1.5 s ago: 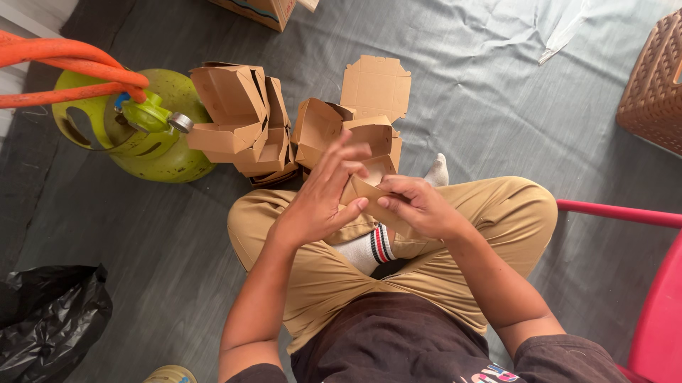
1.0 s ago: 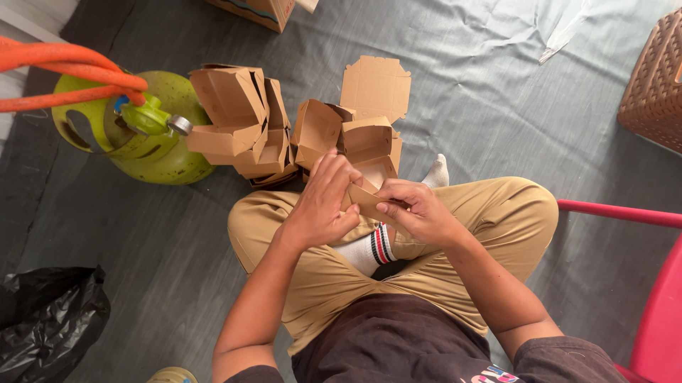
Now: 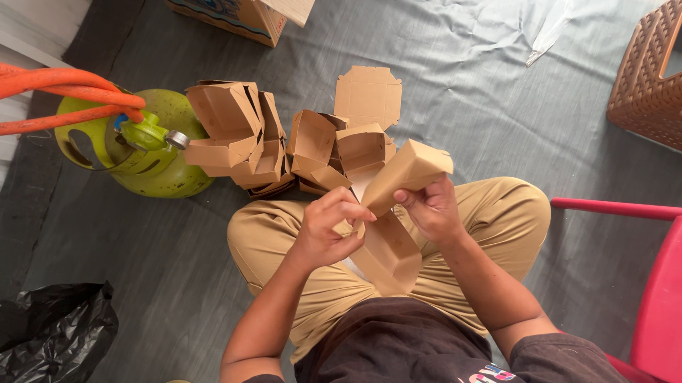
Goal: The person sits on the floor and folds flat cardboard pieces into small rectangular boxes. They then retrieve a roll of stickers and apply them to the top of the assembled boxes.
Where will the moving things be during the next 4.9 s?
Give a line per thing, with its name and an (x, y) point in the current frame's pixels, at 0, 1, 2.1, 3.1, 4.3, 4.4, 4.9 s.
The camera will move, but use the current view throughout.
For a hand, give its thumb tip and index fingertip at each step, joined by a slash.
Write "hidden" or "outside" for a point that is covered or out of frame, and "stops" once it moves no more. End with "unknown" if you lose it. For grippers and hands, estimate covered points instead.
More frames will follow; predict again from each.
brown cardboard clamshell box: (392, 213) (379, 178) (326, 157) (274, 134) (287, 133) stops
brown cardboard box blank: (368, 98) (368, 98) (368, 98) (402, 100) (361, 117) (354, 116) (433, 125)
left hand: (362, 227)/(369, 214) (377, 208)/(369, 203) (319, 193)/(305, 160) (301, 163)/(265, 141) (358, 167)/(364, 158) (345, 174)/(347, 173) (412, 230)/(400, 175)
right hand: (400, 194)/(399, 175) (405, 209)/(403, 189) (352, 163)/(356, 160) (427, 96)/(440, 94) (384, 180)/(395, 140) (405, 185)/(420, 151) (421, 160)/(412, 156)

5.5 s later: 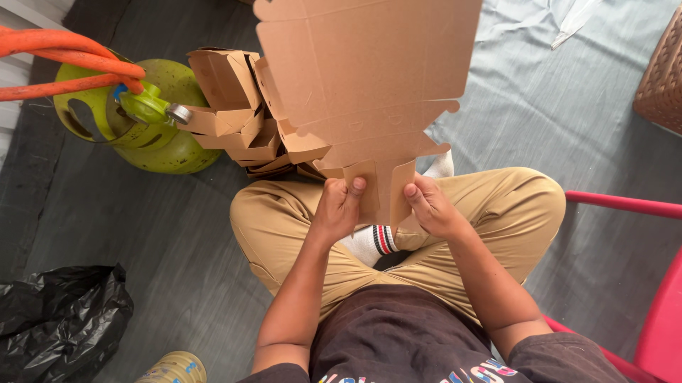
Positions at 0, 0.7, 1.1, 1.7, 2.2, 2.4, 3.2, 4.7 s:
brown cardboard box blank: (371, 101) (415, 103) (390, 118) (395, 119) (465, 96) (437, 102) (508, 100) (431, 112)
left hand: (361, 176)/(360, 199) (374, 173)/(369, 166) (346, 169)/(374, 143) (362, 155)/(362, 167) (379, 182)/(392, 152) (361, 168)/(363, 146) (388, 200)/(373, 197) (349, 232)/(359, 179)
right hand: (409, 186)/(388, 175) (431, 161)/(410, 170) (408, 159)/(396, 174) (446, 161)/(407, 144) (482, 127)/(449, 111) (462, 147)/(464, 118) (413, 189)/(407, 171) (391, 193)/(378, 171)

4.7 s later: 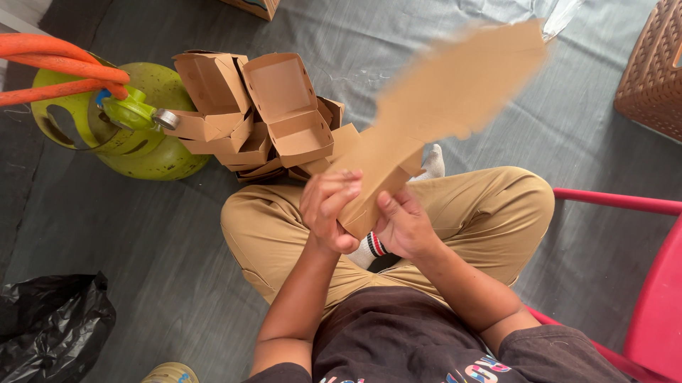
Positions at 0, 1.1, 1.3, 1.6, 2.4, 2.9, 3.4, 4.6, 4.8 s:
brown cardboard box blank: (426, 117) (365, 169) (394, 171) (400, 179) (401, 187) (401, 183) (407, 179) (436, 194) (422, 203)
left hand: (347, 239)/(356, 185) (398, 207)/(380, 188) (408, 237)/(415, 218) (400, 238)/(408, 219) (393, 240)/(406, 230) (390, 236)/(400, 226) (402, 227)/(400, 217) (393, 222)/(385, 164) (384, 220)/(389, 202)
right hand: (387, 197)/(373, 176) (416, 210)/(415, 205) (418, 220)/(416, 224) (415, 220)/(406, 228) (413, 223)/(407, 230) (409, 219)/(404, 227) (417, 212)/(404, 212) (392, 225)/(389, 220) (389, 222)/(382, 222)

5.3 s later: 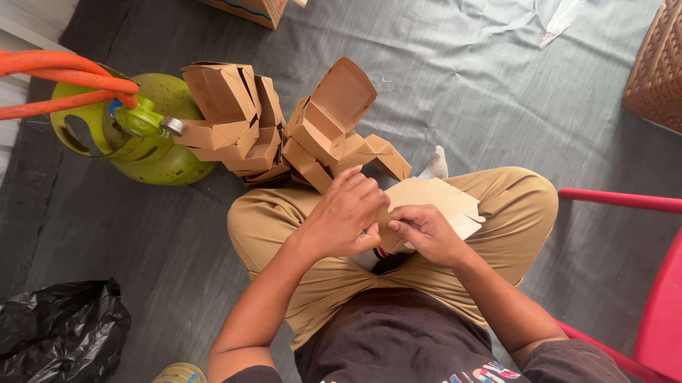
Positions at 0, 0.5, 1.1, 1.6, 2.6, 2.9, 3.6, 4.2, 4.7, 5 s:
brown cardboard box blank: (423, 204) (424, 204) (418, 206) (410, 212) (410, 176) (419, 182) (397, 195) (407, 177) (405, 161) (351, 180)
left hand: (373, 227)/(382, 207) (379, 222)/(375, 205) (371, 232)/(378, 207) (383, 249)/(379, 210) (393, 245)/(385, 231) (395, 231)/(382, 226) (382, 254)/(356, 172) (400, 210)/(378, 153) (362, 190)/(377, 185) (357, 201)/(356, 185)
right hand: (392, 227)/(387, 230) (393, 227)/(388, 227) (391, 232)/(385, 231) (390, 240)/(385, 239) (411, 225)/(405, 217) (407, 231)/(404, 220) (400, 244)/(390, 232) (389, 213)/(383, 206) (386, 201)/(387, 188) (459, 181)/(445, 153)

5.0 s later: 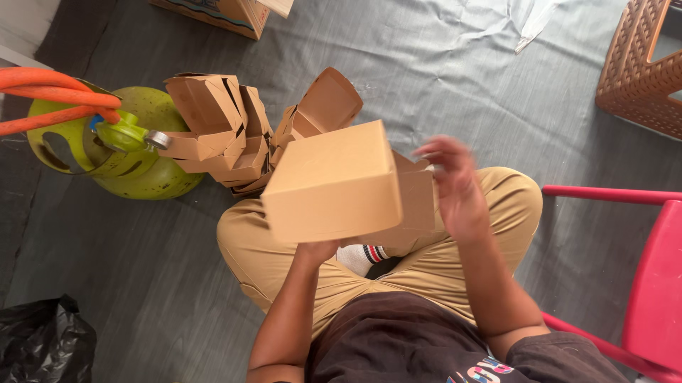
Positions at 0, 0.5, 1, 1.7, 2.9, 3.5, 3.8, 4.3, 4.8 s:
brown cardboard box blank: (341, 186) (398, 199) (385, 183) (403, 169) (408, 173) (444, 198) (398, 213) (477, 131) (444, 132)
left hand: (348, 207)/(346, 191) (366, 215)/(359, 209) (354, 209)/(358, 215) (379, 199)/(375, 195) (391, 202)/(380, 190) (369, 204)/(395, 185) (370, 191)/(365, 182) (384, 211)/(384, 174) (340, 196)/(358, 178)
right hand: (447, 183)/(432, 157) (416, 210)/(405, 185) (399, 197)/(397, 187) (405, 186)/(404, 176) (446, 186)/(435, 167) (433, 192)/(421, 173) (424, 199)/(413, 182) (495, 150)/(469, 137) (438, 209)/(423, 175)

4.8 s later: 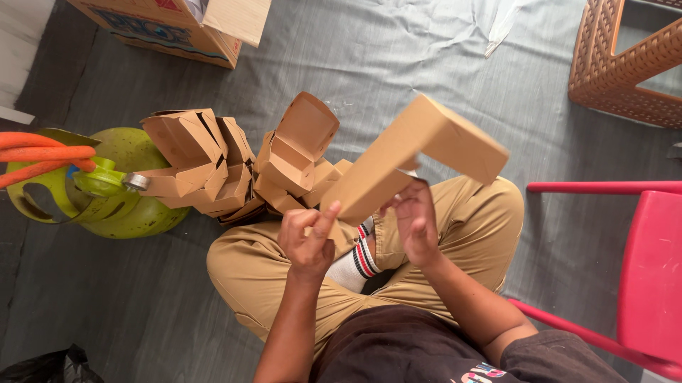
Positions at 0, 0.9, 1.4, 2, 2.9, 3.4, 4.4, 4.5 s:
brown cardboard box blank: (416, 149) (413, 170) (412, 182) (379, 170) (356, 170) (359, 177) (385, 225) (384, 226)
left hand: (322, 220)/(336, 202) (354, 230)/(341, 237) (355, 254)/(339, 241) (346, 251)/(334, 222) (358, 242)/(328, 195) (369, 219)/(352, 185) (368, 244)/(371, 232) (368, 243)/(370, 233)
right hand: (419, 224)/(402, 191) (385, 233)/(374, 220) (384, 243)/(373, 230) (375, 239)/(363, 224) (364, 229)/(360, 199) (382, 221)/(377, 211) (382, 227)/(376, 235) (381, 227)/(375, 234)

